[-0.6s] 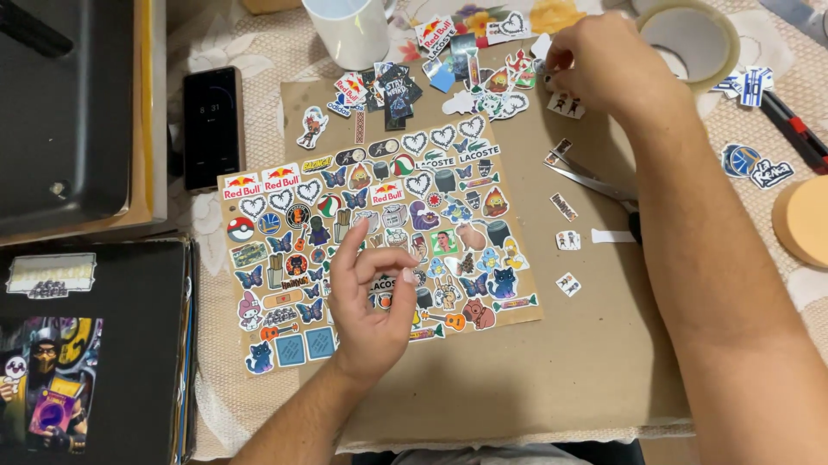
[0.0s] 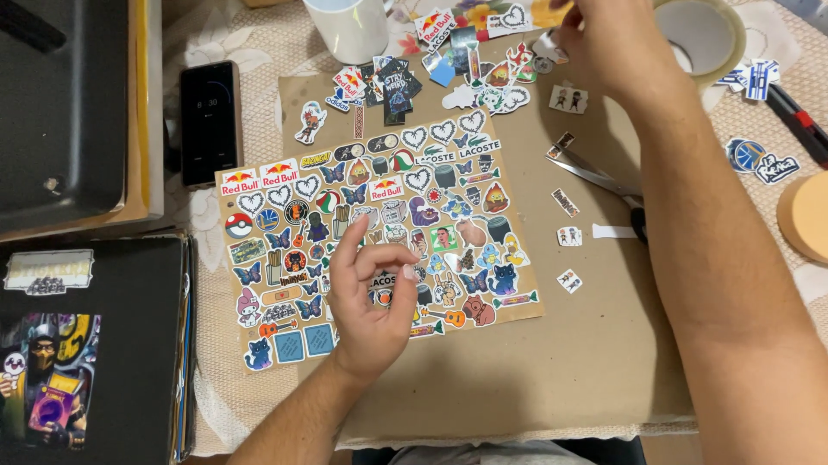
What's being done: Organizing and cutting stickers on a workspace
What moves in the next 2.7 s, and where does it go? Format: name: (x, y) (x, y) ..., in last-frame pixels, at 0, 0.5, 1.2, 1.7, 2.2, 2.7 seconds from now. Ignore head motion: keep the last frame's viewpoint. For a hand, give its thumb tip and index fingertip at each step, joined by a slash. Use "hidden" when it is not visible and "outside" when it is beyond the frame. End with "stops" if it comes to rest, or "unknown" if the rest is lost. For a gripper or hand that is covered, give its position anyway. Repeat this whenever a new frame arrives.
small narrow candy-wrapper sticker: hidden (522, 285) (520, 314) (509, 332) (509, 336) (513, 330)
left hand: (406, 270)/(363, 222) (444, 302)/(412, 237) (463, 352)/(494, 286) (498, 330)/(436, 248) (502, 330)/(470, 246) (497, 323)/(478, 258)
right hand: (572, 32)/(566, 17) (541, 282)/(544, 281) (533, 314)/(551, 322) (515, 338)/(519, 337) (517, 346)/(523, 343) (529, 331)/(526, 333)

